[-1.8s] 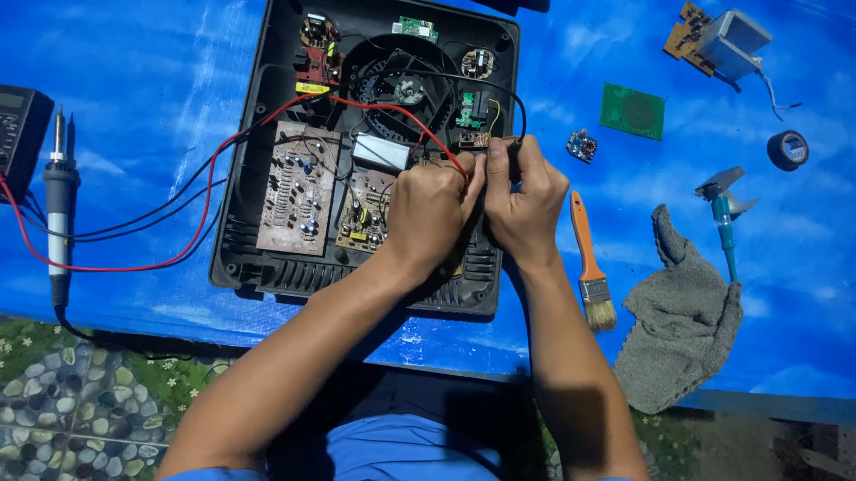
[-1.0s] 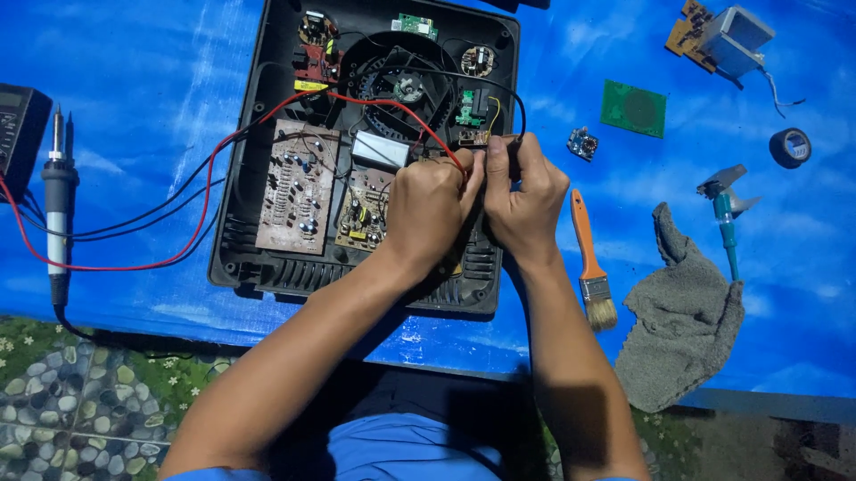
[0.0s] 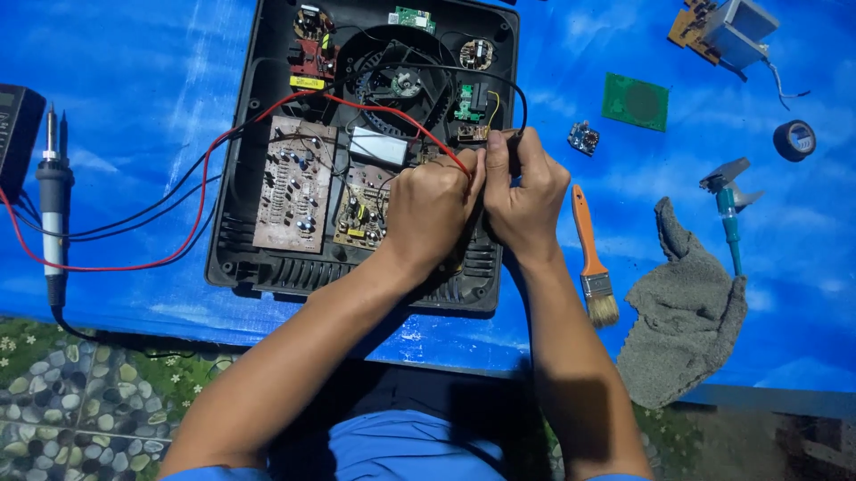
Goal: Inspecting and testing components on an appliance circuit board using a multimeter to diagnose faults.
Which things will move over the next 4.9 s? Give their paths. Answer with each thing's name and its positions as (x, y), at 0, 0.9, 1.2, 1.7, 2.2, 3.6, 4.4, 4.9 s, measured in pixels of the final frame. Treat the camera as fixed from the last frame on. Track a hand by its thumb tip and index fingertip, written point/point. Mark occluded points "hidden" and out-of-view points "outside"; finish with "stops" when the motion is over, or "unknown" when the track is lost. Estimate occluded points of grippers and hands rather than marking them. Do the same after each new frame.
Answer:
red multimeter probe: (467, 171) (425, 158) (427, 159) (435, 163) (429, 163) (451, 173) (461, 152) (458, 148)
black multimeter probe: (514, 154) (516, 156) (504, 160) (496, 163) (510, 160) stops
left hand: (480, 155)/(466, 184) (443, 129)/(439, 166) (445, 136)/(442, 166) (453, 148)/(443, 171) (449, 144)/(444, 171) (466, 153)/(459, 179) (474, 144)/(456, 185) (474, 142)/(457, 182)
right hand: (500, 132)/(487, 151) (498, 134)/(489, 148) (484, 137)/(477, 151) (474, 141)/(470, 153) (488, 139)/(484, 150) stops

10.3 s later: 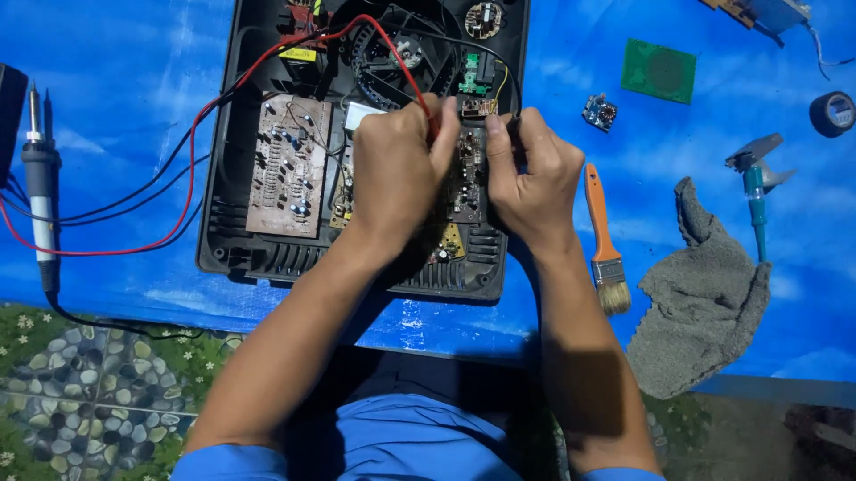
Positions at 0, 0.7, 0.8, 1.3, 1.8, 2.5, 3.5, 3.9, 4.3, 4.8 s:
red multimeter probe: (433, 126) (417, 124) (418, 118) (427, 124) (422, 134) (369, 169) (377, 179) (383, 182) (389, 188) (387, 197)
black multimeter probe: (516, 139) (516, 138) (509, 139) (499, 142) (504, 143) (499, 147) (484, 162) (475, 168) (480, 169) (485, 178)
left hand: (448, 101)/(446, 140) (436, 102)/(423, 137) (434, 101)/(426, 140) (434, 109)/(430, 148) (437, 107)/(434, 144) (400, 138)/(394, 178) (399, 152)/(396, 190) (408, 157)/(400, 191) (412, 164)/(403, 194) (413, 170)/(406, 201)
right hand: (495, 115)/(490, 142) (493, 114)/(487, 134) (488, 117)/(483, 138) (479, 120)/(471, 139) (481, 122)/(476, 138) (478, 132)/(474, 145) (459, 144)/(460, 157) (447, 152)/(452, 161) (454, 154)/(456, 162) (459, 163)/(459, 169)

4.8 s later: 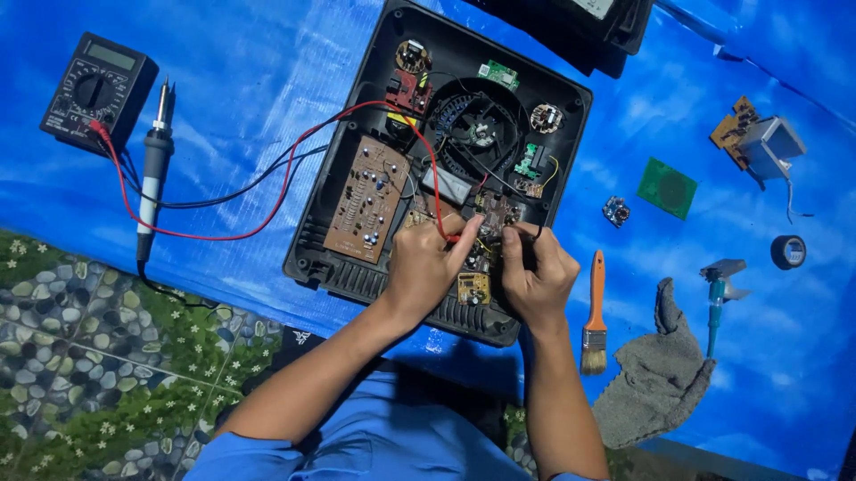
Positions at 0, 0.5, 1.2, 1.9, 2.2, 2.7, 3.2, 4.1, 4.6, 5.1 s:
left hand: (478, 225)/(465, 245) (478, 225)/(465, 247) (476, 227)/(465, 247) (475, 232)/(467, 253) (475, 233)/(467, 251) (477, 235)/(472, 253) (482, 236)/(473, 254) (485, 234)/(475, 251) (471, 209)/(462, 230) (478, 210)/(467, 228)
right hand: (511, 227)/(509, 230) (509, 228)/(507, 231) (506, 228)/(505, 232) (511, 227)/(510, 236) (516, 226)/(513, 234) (511, 230)/(508, 241) (503, 233)/(504, 241) (506, 230)/(505, 239) (525, 222)/(523, 225) (522, 217)/(522, 219)

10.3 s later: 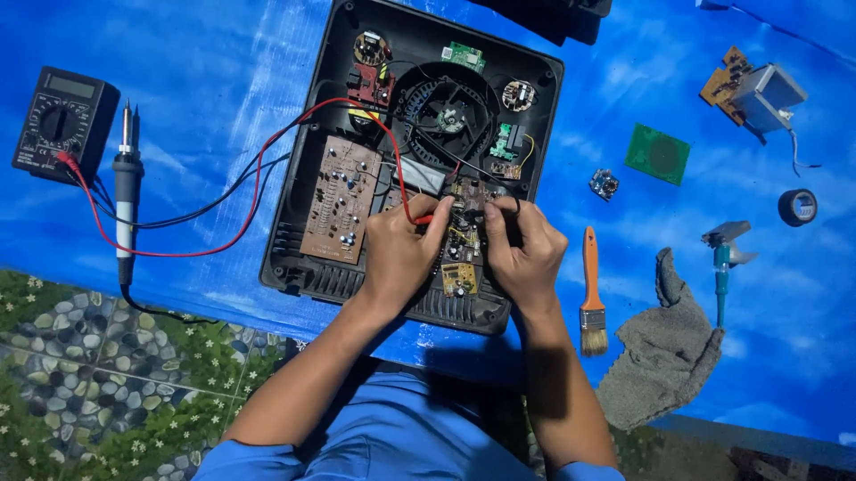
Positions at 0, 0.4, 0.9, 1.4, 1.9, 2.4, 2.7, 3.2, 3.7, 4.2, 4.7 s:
red multimeter probe: (423, 220) (423, 219) (424, 218) (423, 218) (423, 218) (421, 219) (400, 227) (385, 203) (436, 183) (458, 195) (464, 195)
black multimeter probe: (510, 218) (510, 219) (510, 218) (509, 217) (511, 218) (512, 219) (510, 223) (557, 197) (553, 197) (544, 199) (541, 201)
left hand: (449, 204)/(444, 219) (450, 203)/(446, 219) (451, 203)/(447, 219) (449, 203)/(444, 218) (451, 203)/(447, 219) (449, 203)/(444, 217) (434, 203)/(432, 218) (415, 178)/(419, 197) (467, 167)/(461, 191) (481, 183)/(473, 204) (488, 186)/(479, 202)
right hand: (492, 204)/(494, 204) (492, 204)/(493, 204) (493, 203)/(494, 205) (493, 201)/(493, 205) (494, 202)/(494, 206) (493, 204)/(494, 206) (489, 207)/(490, 211) (550, 183)/(541, 189) (543, 180)/(536, 187) (530, 185)/(527, 191) (526, 186)/(525, 193)

